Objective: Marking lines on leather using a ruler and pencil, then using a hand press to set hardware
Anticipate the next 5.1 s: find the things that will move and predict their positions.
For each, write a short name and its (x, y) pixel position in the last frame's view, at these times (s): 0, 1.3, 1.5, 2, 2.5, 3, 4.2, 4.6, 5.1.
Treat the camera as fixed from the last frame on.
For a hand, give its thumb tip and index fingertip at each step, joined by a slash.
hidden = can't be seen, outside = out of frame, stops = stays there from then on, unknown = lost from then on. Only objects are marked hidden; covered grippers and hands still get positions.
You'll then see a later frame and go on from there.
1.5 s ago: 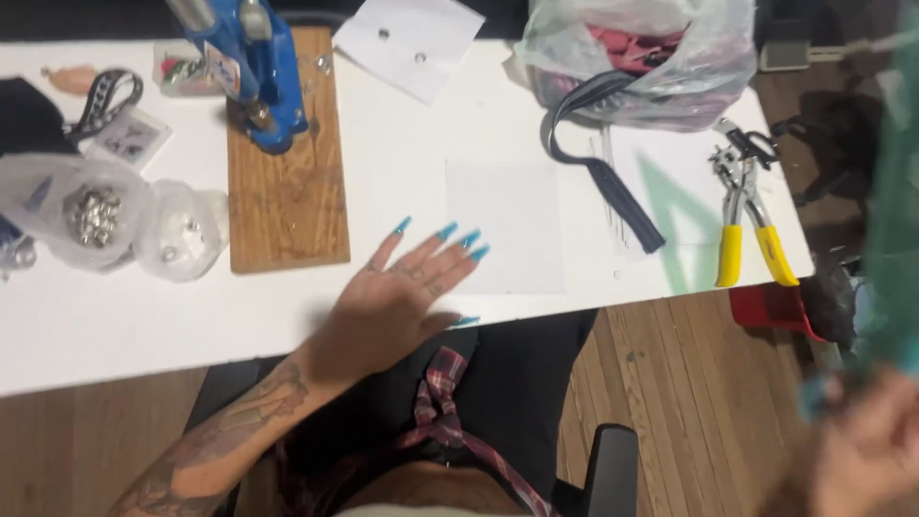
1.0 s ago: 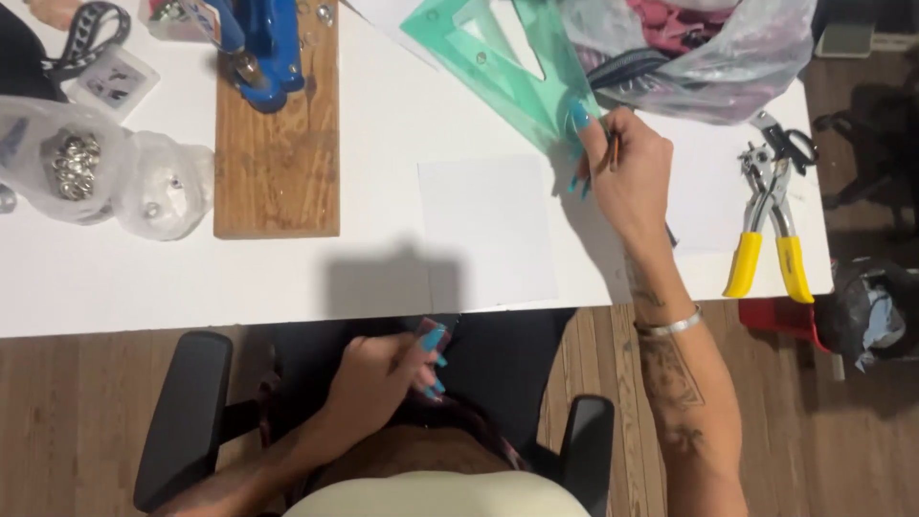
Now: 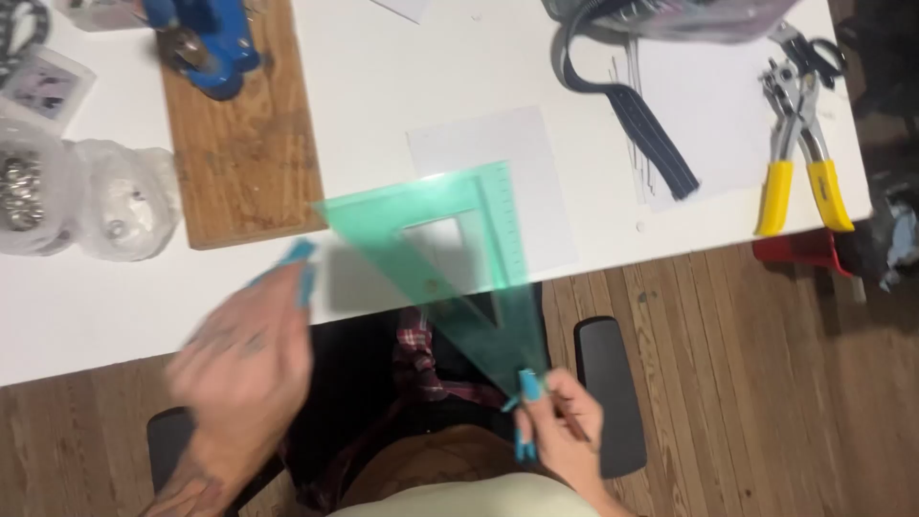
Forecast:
green triangular ruler: (457, 261) (518, 267) (530, 266) (530, 265) (541, 288) (543, 284) (545, 284) (544, 273) (546, 275)
brown pencil: (569, 419) (704, 328) (749, 317) (705, 299) (720, 291) (717, 283) stops
plain white square sheet: (488, 194) (479, 158) (474, 168) (461, 180) (457, 187) stops
left hand: (298, 283)/(312, 264) (448, 244)/(460, 183) (444, 250)/(456, 187) (444, 259)/(459, 204) (445, 260)/(454, 203) (444, 259)/(452, 203) (459, 269)/(465, 210) (448, 274)/(480, 227) (462, 294)/(480, 237)
right hand: (527, 380)/(532, 410) (661, 317)/(660, 308) (696, 287)/(702, 287) (668, 266)/(666, 283) (677, 264)/(676, 280) (676, 258)/(678, 272) stops

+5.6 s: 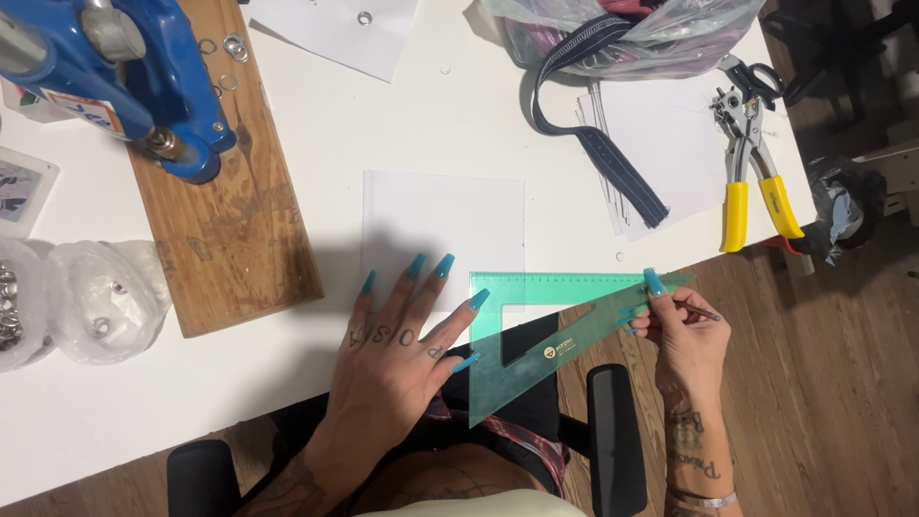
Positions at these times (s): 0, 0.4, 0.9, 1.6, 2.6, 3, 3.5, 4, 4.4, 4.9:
brown pencil: (695, 310) (695, 309) (696, 308) (696, 311) (695, 310) (694, 312) (693, 312) (831, 314) (624, 254) (540, 246)
left hand: (459, 352)/(472, 306) (459, 351)/(472, 305) (459, 349)/(472, 305) (468, 351)/(489, 308) (473, 350)/(492, 305) (462, 350)/(487, 306) (463, 352)/(483, 308) (460, 346)/(479, 310) (456, 344)/(475, 309) (452, 348)/(470, 312)
right hand: (653, 290)/(660, 301) (654, 289)/(661, 302) (654, 288)/(660, 300) (657, 289)/(661, 305) (656, 289)/(660, 302) (657, 286)/(659, 299) (655, 285)/(658, 301) (843, 307)/(818, 275) (604, 243)/(583, 247) (511, 235)/(508, 279)

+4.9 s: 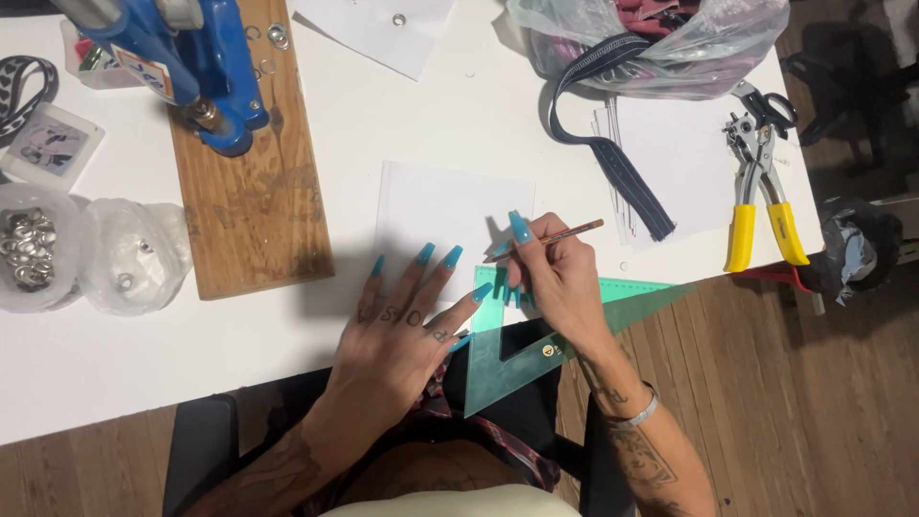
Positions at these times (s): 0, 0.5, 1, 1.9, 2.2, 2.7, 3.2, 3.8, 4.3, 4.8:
green triangular ruler: (536, 322) (537, 323) (537, 323) (538, 324) (537, 325) (539, 324) (596, 341) (805, 227) (500, 54) (504, 110)
brown pencil: (547, 240) (547, 242) (543, 244) (541, 245) (541, 244) (639, 252) (719, 287) (827, 334) (576, 168) (574, 178)
plain white square sheet: (454, 241) (454, 241) (454, 241) (454, 241) (454, 241) (454, 241) (453, 244) (442, 257) (433, 259) (433, 259)
left hand: (453, 332)/(474, 299) (456, 329)/(472, 300) (456, 329)/(473, 300) (454, 332)/(474, 302) (454, 332)/(473, 300) (448, 336)/(476, 299) (466, 343)/(486, 289) (444, 349)/(451, 295) (342, 399)/(337, 356) (265, 318)/(212, 258)
right hand: (520, 227)/(514, 270) (516, 230)/(510, 281) (514, 232)/(506, 288) (508, 235)/(504, 289) (510, 235)/(506, 281) (614, 238)/(587, 234) (701, 314)/(702, 310) (795, 304)/(838, 277) (570, 163)/(573, 132) (545, 183)/(557, 145)

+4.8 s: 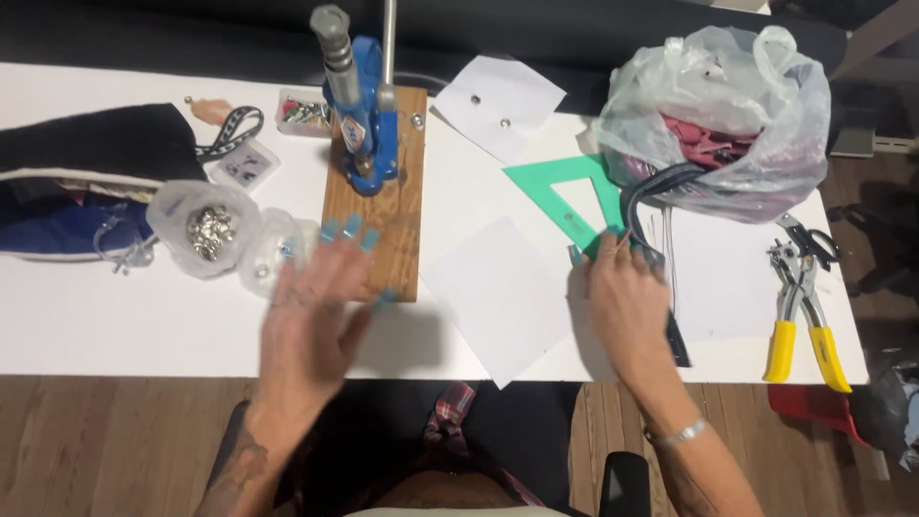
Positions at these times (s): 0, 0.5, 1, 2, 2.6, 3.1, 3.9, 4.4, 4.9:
plain white square sheet: (501, 302) (501, 302) (516, 343) (485, 319) (414, 338) (441, 301) (450, 268) (425, 273) (418, 288)
blue hand press on wooden base: (366, 146) (366, 146) (363, 146) (415, 207) stops
left hand: (381, 311)/(366, 257) (330, 253)/(335, 189) (318, 48)/(337, 73) (309, 265)/(311, 260) (378, 305)/(400, 295) (391, 252)/(400, 262) (383, 242)/(379, 269) (365, 251)/(372, 268) (371, 257)/(354, 289)
right hand: (603, 260)/(616, 232) (687, 273)/(646, 215) (556, 395)/(534, 380) (491, 380)/(483, 367) (463, 293)/(478, 243) (461, 246)/(464, 245) (459, 240)/(474, 239) (488, 215)/(500, 196) (478, 85)/(485, 43)

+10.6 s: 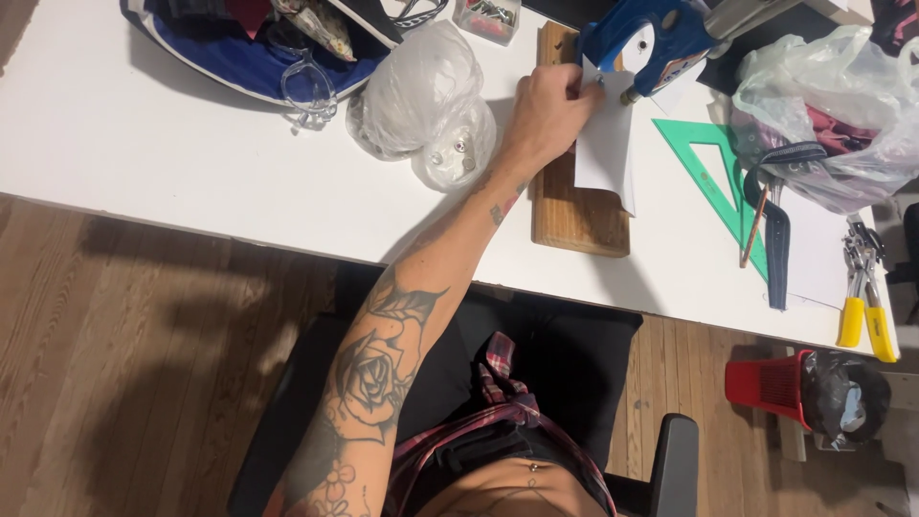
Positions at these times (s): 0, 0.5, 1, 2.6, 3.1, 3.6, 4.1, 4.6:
plain white square sheet: (606, 141) (602, 138) (607, 143) (618, 139) (618, 139) (627, 148) (596, 148) (604, 125)
blue hand press on wooden base: hidden hidden (717, 37) (706, 8) outside outside (685, 50) (685, 50)
left hand: (597, 88)/(570, 112) (597, 86)/(577, 113) (594, 87)/(567, 104) outside outside (640, 94)/(637, 125) (606, 79)/(603, 106) (613, 45)/(608, 64)

